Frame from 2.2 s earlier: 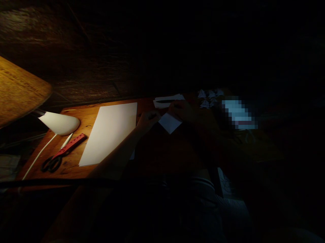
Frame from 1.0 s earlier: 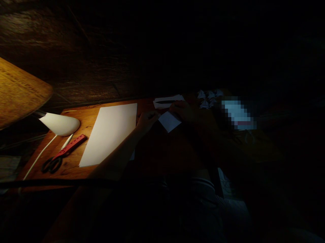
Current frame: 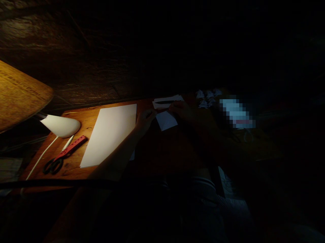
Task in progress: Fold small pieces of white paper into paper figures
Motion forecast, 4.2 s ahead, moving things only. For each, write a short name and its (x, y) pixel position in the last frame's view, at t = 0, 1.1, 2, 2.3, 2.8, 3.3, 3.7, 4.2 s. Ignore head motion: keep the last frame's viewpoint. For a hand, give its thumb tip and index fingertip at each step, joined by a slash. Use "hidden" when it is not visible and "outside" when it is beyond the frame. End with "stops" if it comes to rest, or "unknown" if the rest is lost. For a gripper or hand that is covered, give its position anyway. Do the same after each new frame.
left hand: (157, 113)/(155, 117) (158, 116)/(156, 110) (162, 124)/(167, 118) stops
right hand: (168, 109)/(171, 112) (167, 115)/(165, 113) (171, 117)/(165, 116) (171, 116)/(166, 115) (175, 116)/(168, 116) (175, 117)/(170, 118) stops

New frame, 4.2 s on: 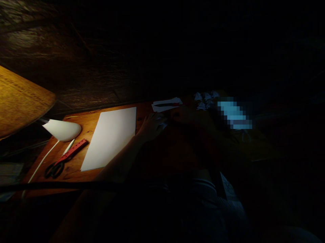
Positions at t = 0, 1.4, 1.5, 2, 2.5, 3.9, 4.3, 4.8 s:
left hand: (162, 126)/(167, 120) (162, 126)/(167, 121) (162, 126)/(167, 120) (161, 126)/(163, 117) (162, 126)/(161, 115) (161, 126)/(161, 115) (161, 126)/(164, 118) (161, 126)/(165, 118)

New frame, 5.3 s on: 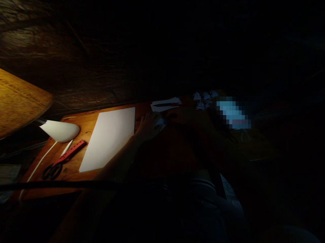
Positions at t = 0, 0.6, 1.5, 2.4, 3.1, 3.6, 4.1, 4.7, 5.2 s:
small folded white paper: (159, 122) (160, 122) (160, 122) (159, 122) (161, 117) (159, 114) (161, 122) stops
left hand: (160, 126)/(163, 117) (161, 126)/(161, 117) (161, 126)/(163, 117) (161, 126)/(161, 116) (158, 119)/(159, 113) (157, 119)/(157, 117) (155, 116)/(154, 117) (156, 115)/(152, 122) (159, 118)/(156, 119)
right hand: (170, 119)/(164, 118) (172, 120)/(168, 121) (172, 120)/(171, 121) (167, 124)/(165, 117) (169, 113)/(166, 114) (167, 111)/(168, 116) (166, 120)/(166, 118) (163, 122)/(160, 115) (163, 117)/(161, 114)

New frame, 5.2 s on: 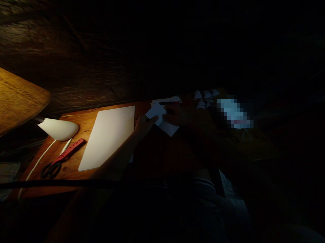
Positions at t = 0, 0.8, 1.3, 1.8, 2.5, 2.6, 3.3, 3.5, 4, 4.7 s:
left hand: (159, 117)/(156, 118) (148, 108)/(149, 111) (148, 104)/(152, 110) (153, 110)/(152, 114) (156, 112)/(153, 119) (156, 112)/(153, 119) (157, 112)/(155, 118) (158, 113)/(154, 120) stops

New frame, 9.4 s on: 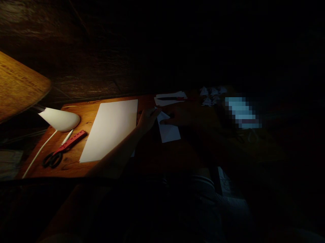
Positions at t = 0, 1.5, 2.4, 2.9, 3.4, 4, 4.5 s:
small folded white paper: (168, 127) (164, 126) (163, 125) (163, 125) (163, 124) (162, 122) (161, 120)
left hand: (162, 108)/(157, 118) (162, 105)/(154, 117) (162, 107)/(156, 115) (162, 106)/(154, 116) (161, 105)/(154, 115) (161, 104)/(153, 114) (157, 103)/(152, 110)
right hand: (159, 124)/(163, 122) (159, 115)/(168, 119) (159, 115)/(167, 119) (160, 118)/(168, 119) (161, 118)/(168, 119) (160, 116)/(170, 118) (161, 112)/(170, 115)

